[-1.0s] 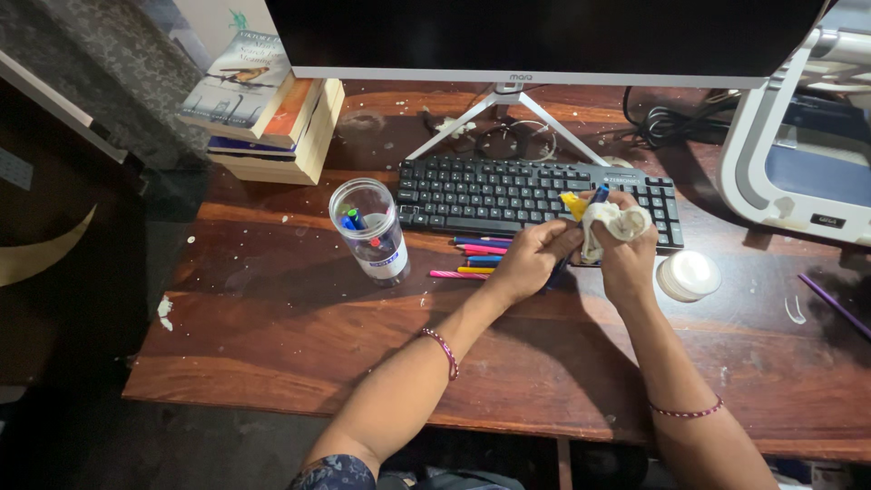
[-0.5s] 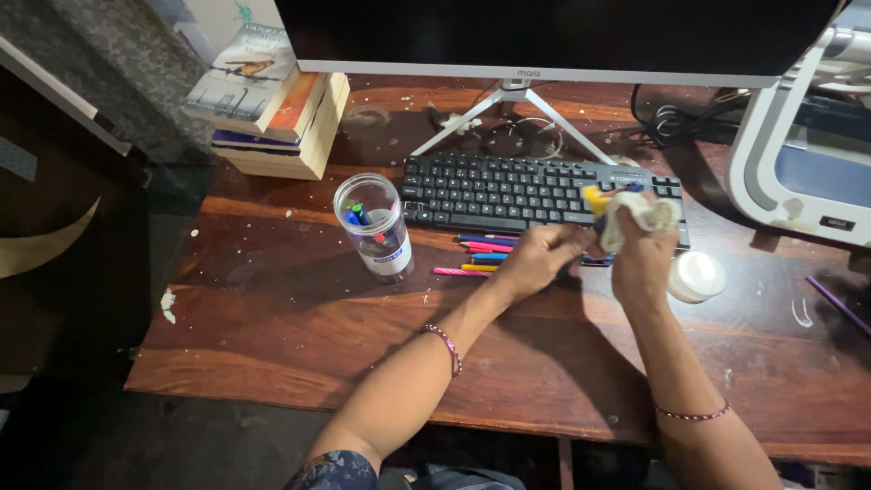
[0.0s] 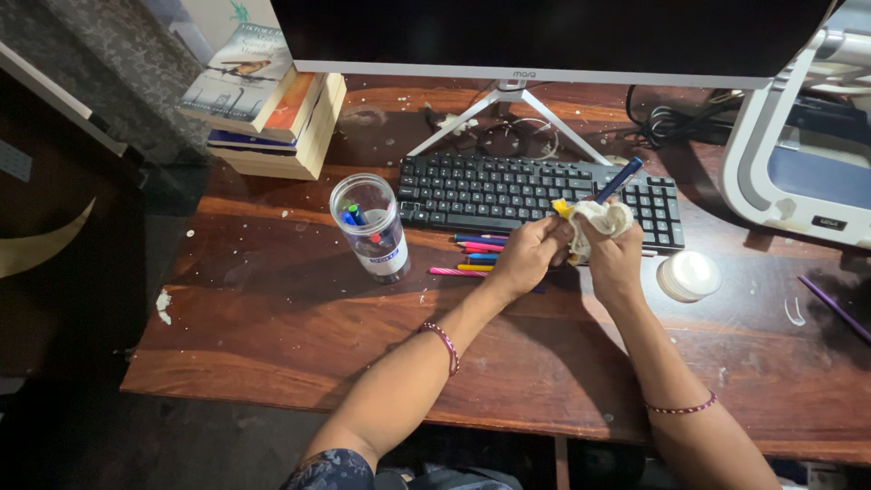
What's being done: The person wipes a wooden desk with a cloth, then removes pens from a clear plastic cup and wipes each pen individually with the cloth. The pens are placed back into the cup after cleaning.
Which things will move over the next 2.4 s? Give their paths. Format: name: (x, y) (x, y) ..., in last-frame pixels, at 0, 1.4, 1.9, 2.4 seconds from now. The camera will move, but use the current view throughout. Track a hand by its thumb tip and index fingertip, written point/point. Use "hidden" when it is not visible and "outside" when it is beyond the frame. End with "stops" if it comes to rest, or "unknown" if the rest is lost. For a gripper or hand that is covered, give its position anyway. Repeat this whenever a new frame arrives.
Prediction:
white and yellow cloth: (593, 222) (600, 220) (652, 203) (624, 208)
dark blue pen: (602, 195) (603, 189) (617, 219) (628, 186)
left hand: (572, 225)/(573, 241) (575, 218)/(585, 243) (589, 239)/(592, 250) (587, 243)/(594, 245)
right hand: (580, 218)/(582, 210) (587, 217)/(574, 207) (635, 195)/(635, 176) (613, 199)/(605, 200)

